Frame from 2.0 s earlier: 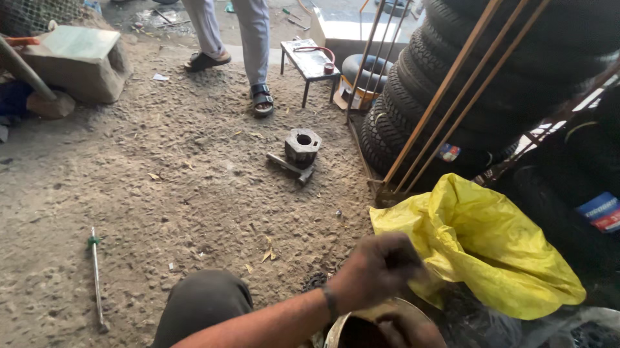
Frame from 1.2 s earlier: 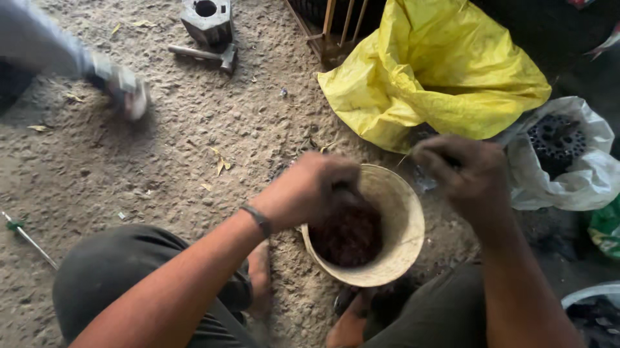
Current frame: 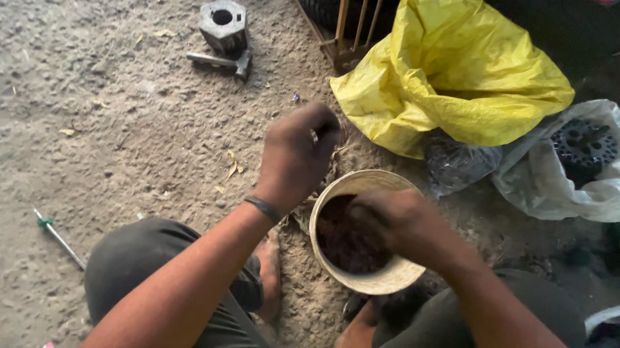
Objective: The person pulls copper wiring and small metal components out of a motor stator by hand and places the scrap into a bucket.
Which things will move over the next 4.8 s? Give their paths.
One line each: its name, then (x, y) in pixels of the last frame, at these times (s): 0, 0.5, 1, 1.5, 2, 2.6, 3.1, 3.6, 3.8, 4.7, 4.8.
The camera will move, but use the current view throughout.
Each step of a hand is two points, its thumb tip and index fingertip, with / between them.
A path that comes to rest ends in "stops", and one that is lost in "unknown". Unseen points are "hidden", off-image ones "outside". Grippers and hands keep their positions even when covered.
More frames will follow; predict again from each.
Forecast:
black toothed motor stator: hidden hidden hidden hidden (277, 169) (389, 113) (358, 145) (370, 160) (365, 168) (396, 173) (399, 177)
left hand: (342, 131)/(336, 126) (378, 162)/(390, 151) (336, 153)/(334, 149) (299, 199)/(291, 170) (295, 165)/(281, 165) (377, 82)/(388, 72) (362, 143)/(367, 105) (362, 150)/(368, 131) (359, 157)/(356, 137) (378, 173)/(375, 164) (377, 175)/(380, 170)
right hand: (360, 216)/(359, 209) (403, 175)/(384, 176) (444, 149)/(440, 142) (402, 197)/(407, 164) (404, 195)/(407, 166) (392, 174)/(431, 104) (406, 179)/(403, 170) (425, 163)/(428, 163) (420, 166)/(426, 165) (443, 165)/(448, 165) (444, 164)/(451, 162)

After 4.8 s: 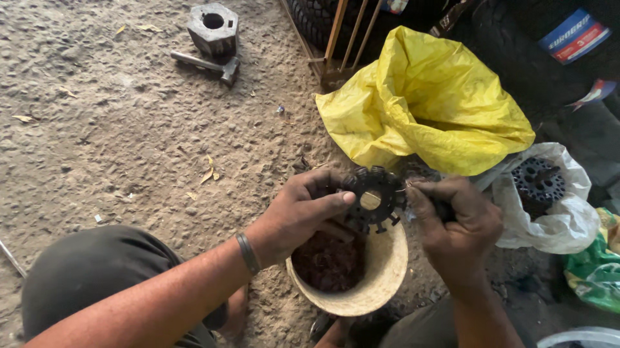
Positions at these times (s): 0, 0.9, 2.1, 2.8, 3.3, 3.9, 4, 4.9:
black toothed motor stator: (371, 199) (340, 186) (347, 211) (355, 224) (356, 230) (356, 217) (365, 213) (376, 204)
tangled copper wire bundle: hidden (294, 162) (410, 172) (416, 164) (395, 164) hidden hidden (384, 165)
left hand: (350, 197)/(354, 191) (349, 198)/(341, 174) (354, 209)/(348, 192) (363, 221)/(353, 214) (363, 227)/(357, 218) (353, 218)/(354, 205) (347, 207)/(352, 196) (350, 206)/(356, 188)
right hand: (413, 190)/(419, 189) (371, 220)/(368, 204) (397, 191)/(385, 194) (421, 189)/(408, 191) (408, 194)/(405, 200) (376, 203)/(367, 196) (384, 198)/(376, 190) (402, 194)/(398, 178)

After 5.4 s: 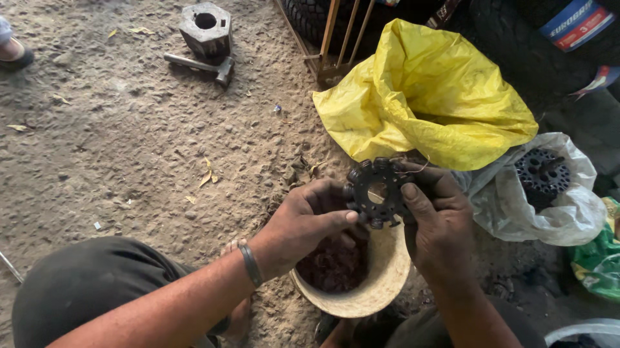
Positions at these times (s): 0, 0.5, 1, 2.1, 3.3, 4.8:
black toothed motor stator: (378, 192) (350, 186) (351, 213) (354, 216) (382, 215) (362, 228)
tangled copper wire bundle: (345, 155) (311, 149) (316, 212) hidden hidden (353, 285)
left hand: (357, 217)/(359, 196) (342, 194)/(343, 173) (328, 188)/(318, 179) (357, 213)/(351, 203) (386, 221)/(373, 209) (371, 221)/(371, 216)
right hand: (408, 186)/(403, 169) (380, 200)/(369, 191) (373, 222)/(367, 201) (382, 218)/(385, 191) (404, 227)/(415, 229) outside

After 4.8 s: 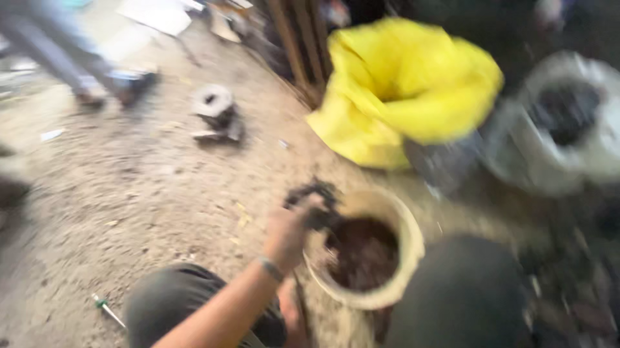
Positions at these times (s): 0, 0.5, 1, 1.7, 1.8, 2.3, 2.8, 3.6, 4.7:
black toothed motor stator: (314, 205) (244, 201) (240, 207) (245, 196) (246, 197) (238, 196) (229, 190) stops
orange-handled scissors: hidden hidden (470, 161) (337, 125) (330, 139) (293, 216) (276, 224) (275, 236) (261, 235)
tangled copper wire bundle: (327, 259) (240, 261) (242, 259) hidden hidden hidden hidden hidden hidden
left hand: (317, 195)/(319, 189) (241, 193)/(241, 177) (241, 201)/(241, 181) (250, 191)/(249, 170) (253, 191)/(250, 169) (248, 183)/(245, 179) (239, 185)/(231, 183) (235, 180)/(227, 187) (235, 180)/(229, 192)

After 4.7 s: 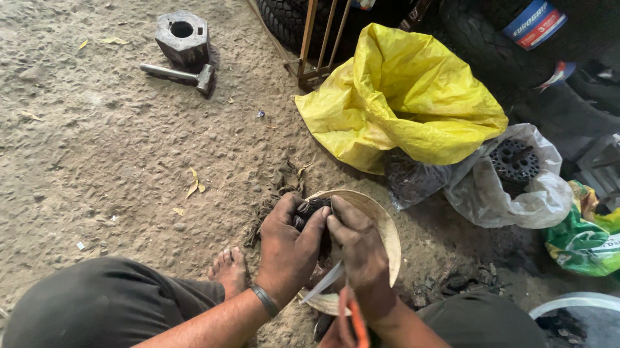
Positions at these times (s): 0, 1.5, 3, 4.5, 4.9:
black toothed motor stator: (314, 216) (331, 249) (327, 252) (327, 238) (345, 246)
orange-handled scissors: (346, 276) (457, 265) stops
left hand: (327, 211)/(313, 218) (339, 225)/(337, 225) (332, 224)/(336, 225) (343, 239)/(335, 230) (348, 254)/(345, 238)
right hand: (332, 235)/(332, 218) (368, 237)/(370, 231) (370, 243)/(378, 239) (382, 225)/(377, 218) (371, 237)/(358, 240)

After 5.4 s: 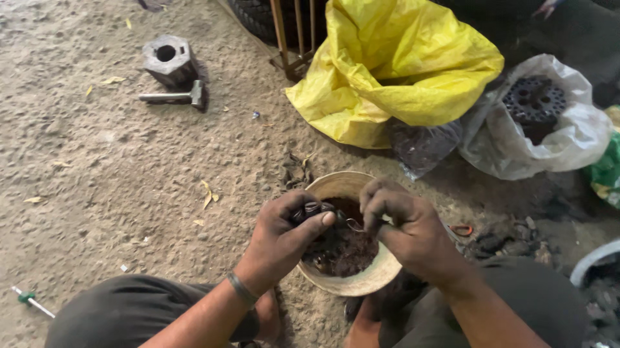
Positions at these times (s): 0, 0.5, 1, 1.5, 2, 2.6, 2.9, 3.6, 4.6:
black toothed motor stator: (322, 225) (318, 222) (318, 221) (317, 227) (322, 226) (307, 209) (307, 215) (307, 214) (316, 222)
left hand: (330, 220)/(322, 216) (330, 219)/(318, 216) (329, 217)/(322, 219) (335, 226)/(326, 220) (342, 235)/(331, 221) (322, 210)/(312, 207) (321, 217)/(311, 212) (321, 214)/(314, 210) (330, 234)/(326, 222)
right hand: (373, 233)/(373, 230) (356, 225)/(360, 221) (368, 227)/(362, 214) (384, 205)/(377, 196) (355, 221)/(358, 213) (375, 238)/(372, 223) (393, 196)/(378, 195) (413, 241)/(380, 226) (378, 189)/(368, 200)

